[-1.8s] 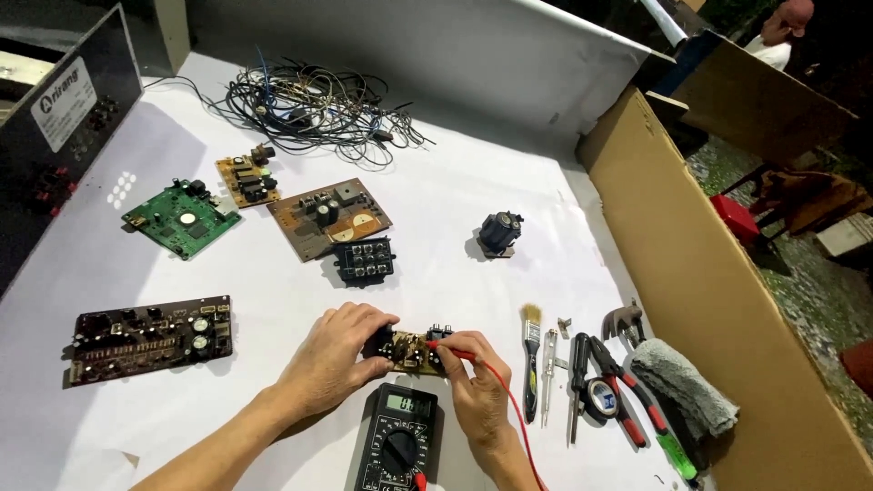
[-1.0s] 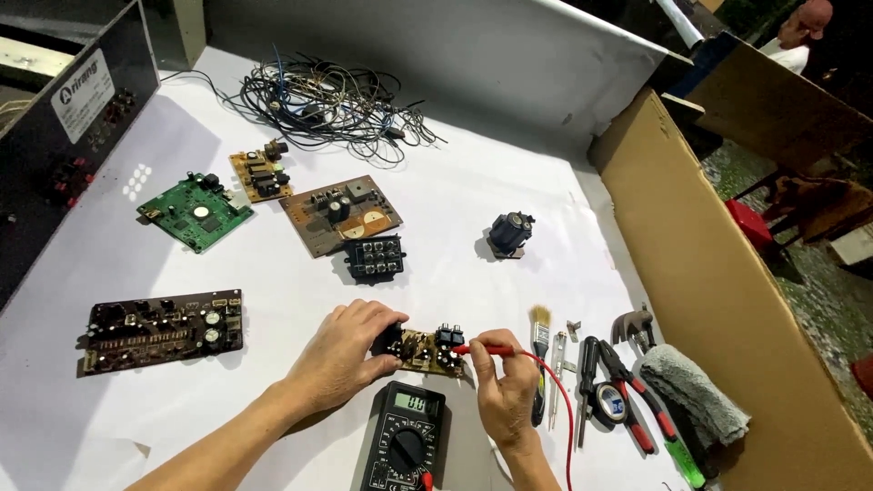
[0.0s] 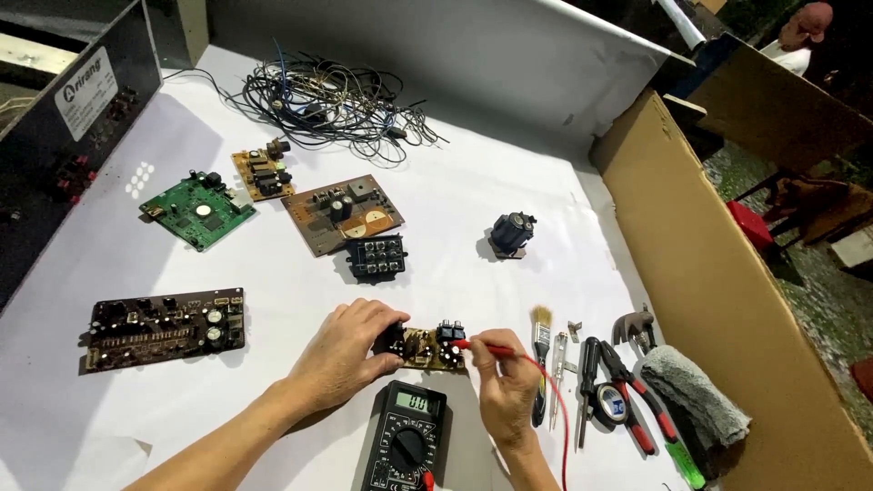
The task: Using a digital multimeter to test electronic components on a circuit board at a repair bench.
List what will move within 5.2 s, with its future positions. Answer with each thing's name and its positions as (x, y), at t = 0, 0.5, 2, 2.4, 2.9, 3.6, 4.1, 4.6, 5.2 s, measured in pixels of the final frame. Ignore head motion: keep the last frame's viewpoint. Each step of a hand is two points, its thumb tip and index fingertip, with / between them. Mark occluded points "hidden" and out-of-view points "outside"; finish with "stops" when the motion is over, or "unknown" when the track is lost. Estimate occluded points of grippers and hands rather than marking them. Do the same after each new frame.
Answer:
red multimeter test probe: (486, 348) (483, 347) (483, 355) (471, 358) (471, 358) (465, 361) stops
right hand: (478, 344)/(473, 345) (476, 342)/(471, 348) (471, 348)/(469, 359) (459, 353)/(456, 360) (457, 355)/(454, 360) (447, 357)/(446, 356) stops

